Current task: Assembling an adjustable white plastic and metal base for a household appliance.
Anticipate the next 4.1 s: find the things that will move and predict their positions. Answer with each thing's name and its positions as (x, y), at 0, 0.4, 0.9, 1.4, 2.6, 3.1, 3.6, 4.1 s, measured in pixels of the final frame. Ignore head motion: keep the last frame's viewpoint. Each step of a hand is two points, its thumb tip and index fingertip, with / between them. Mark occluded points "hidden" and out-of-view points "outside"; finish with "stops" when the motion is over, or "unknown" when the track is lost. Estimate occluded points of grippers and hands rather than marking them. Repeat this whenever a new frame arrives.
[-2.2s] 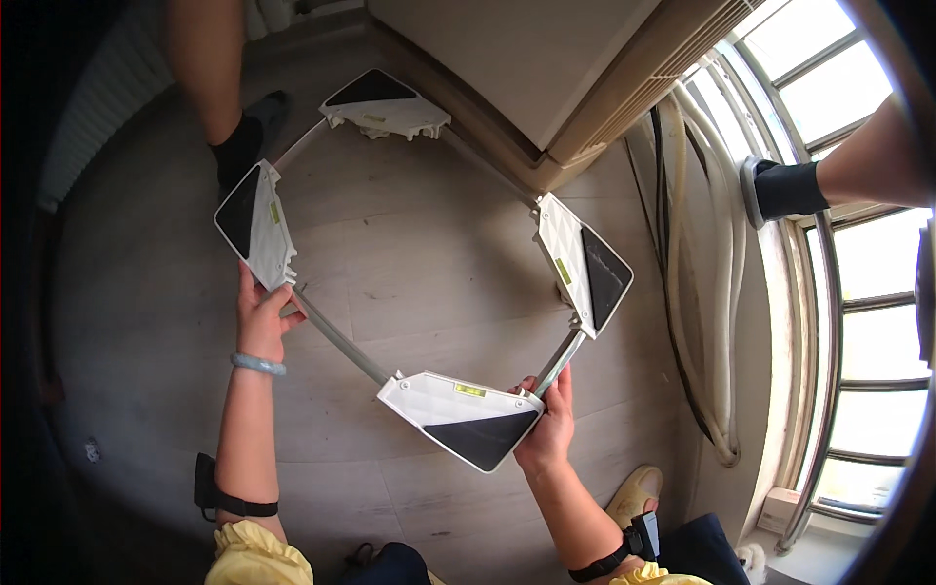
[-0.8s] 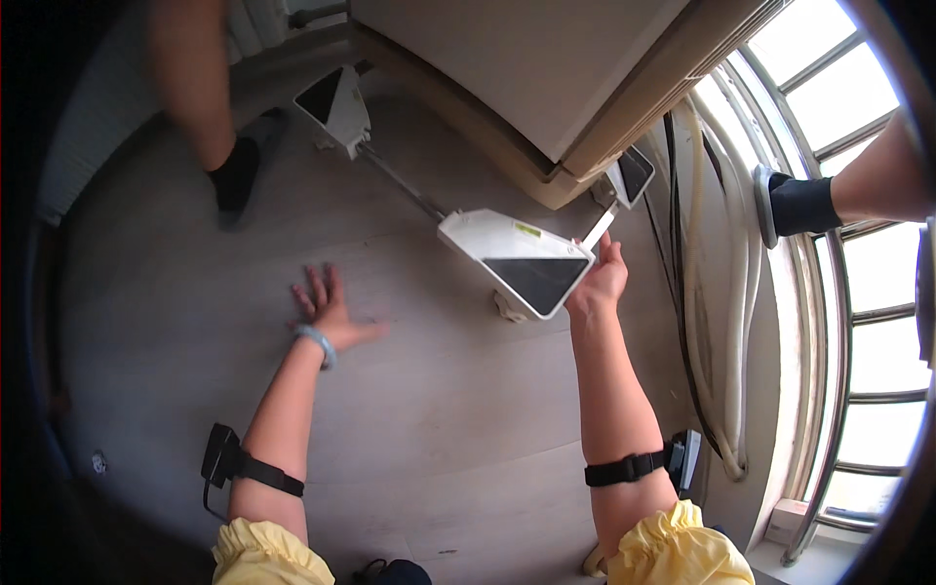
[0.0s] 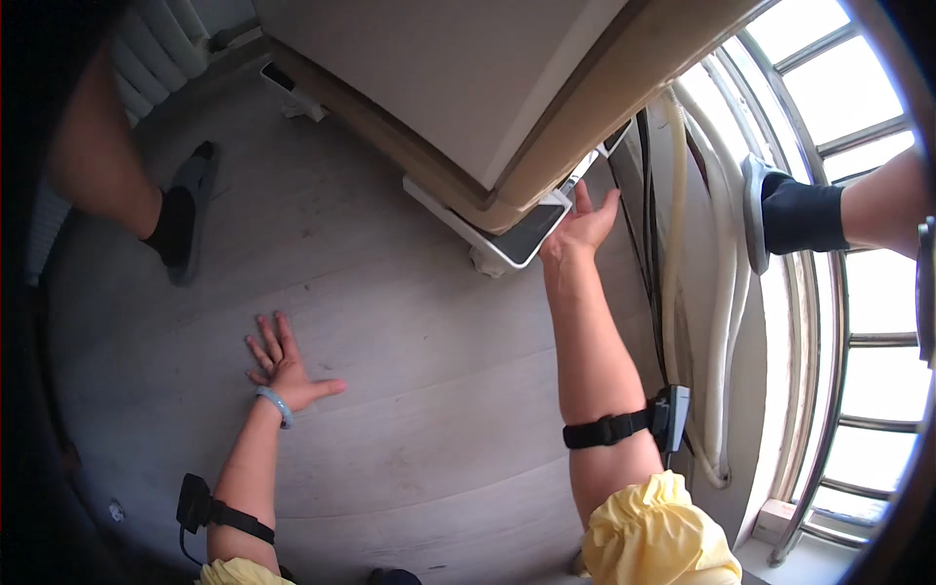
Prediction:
left hand: (340, 393)/(276, 317) (339, 391)/(277, 315) (339, 388)/(276, 311) (336, 395)/(273, 318) (358, 400)/(294, 326) (435, 488)/(417, 471) (480, 565)/(466, 559) (492, 551)/(476, 550)
right hand: (617, 190)/(569, 176) (608, 174)/(568, 165) (604, 171)/(562, 152) (599, 180)/(562, 159) (603, 245)/(562, 257) outside outside outside/(588, 572)

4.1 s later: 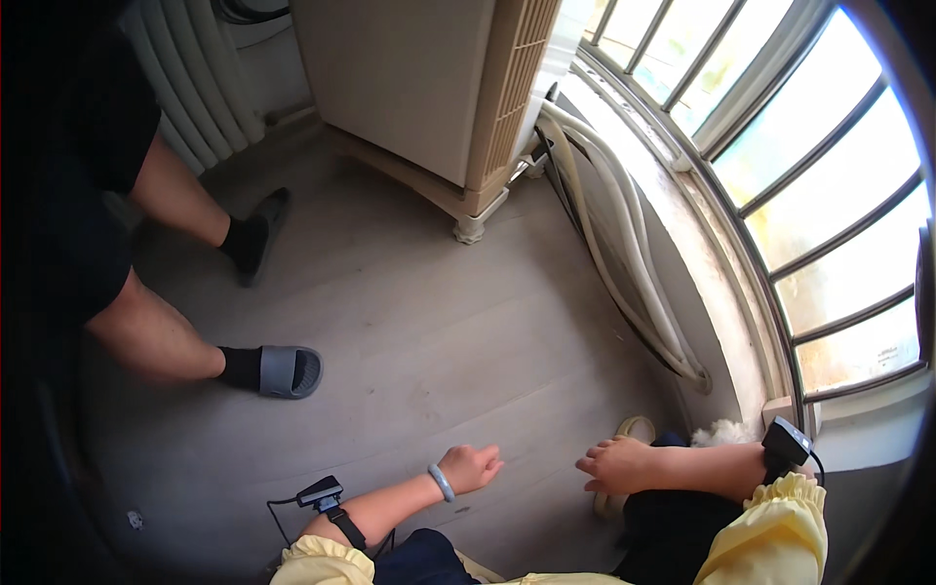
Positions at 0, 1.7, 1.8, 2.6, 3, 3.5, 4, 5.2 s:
left hand: (501, 465)/(487, 465) (478, 449)/(466, 450) (478, 449)/(466, 450) (431, 420)/(364, 375) stops
right hand: (592, 492)/(591, 471) (543, 500)/(538, 474) (539, 498)/(535, 472) (540, 228)/(518, 248) (528, 192)/(500, 183) (519, 187)/(500, 181) (519, 190)/(499, 186) (524, 205)/(504, 213)

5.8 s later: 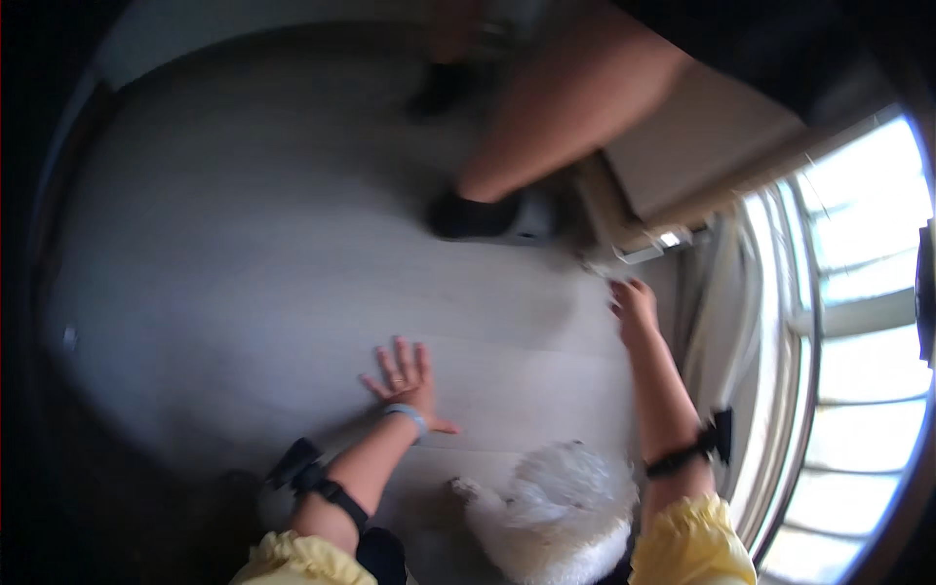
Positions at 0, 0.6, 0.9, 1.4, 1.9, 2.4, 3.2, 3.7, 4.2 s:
right hand: (611, 282)/(618, 279) outside/(665, 551) (723, 579)/(747, 555) (739, 575)/(753, 550) outside/(753, 574) outside/(760, 572) outside/(758, 571) stops

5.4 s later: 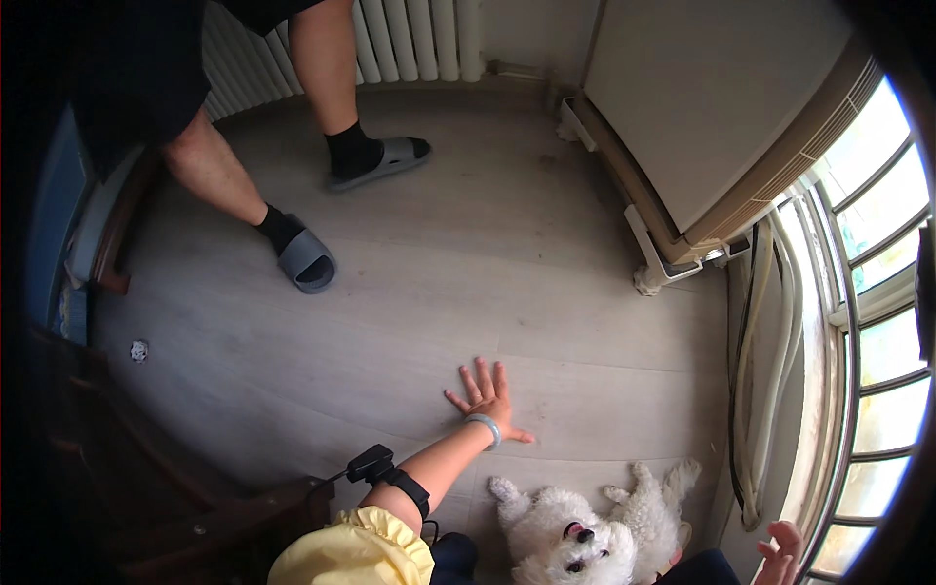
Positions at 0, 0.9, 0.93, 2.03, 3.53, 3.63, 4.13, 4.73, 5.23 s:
right hand: (794, 556)/(789, 526) outside/(743, 540) outside/(742, 540) outside/(742, 538) outside/(740, 539) outside/(739, 540) outside/(749, 538) outside/(689, 562) outside

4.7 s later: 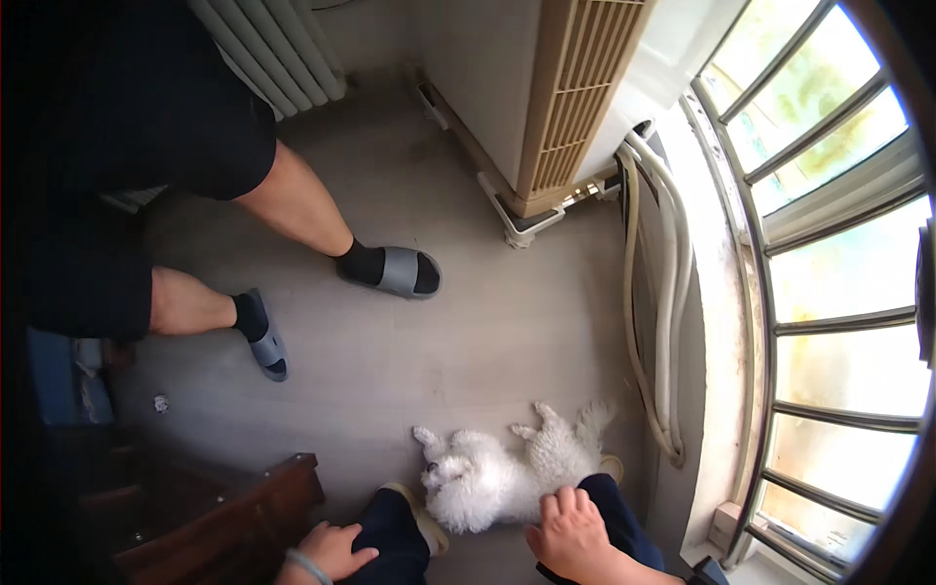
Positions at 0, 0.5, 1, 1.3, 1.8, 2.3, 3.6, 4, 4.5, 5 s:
left hand: (385, 555)/(360, 528) outside/(359, 584) outside outside outside outside outside outside outside outside
right hand: (531, 532)/(551, 504) (528, 557)/(545, 539) outside outside outside outside outside outside stops

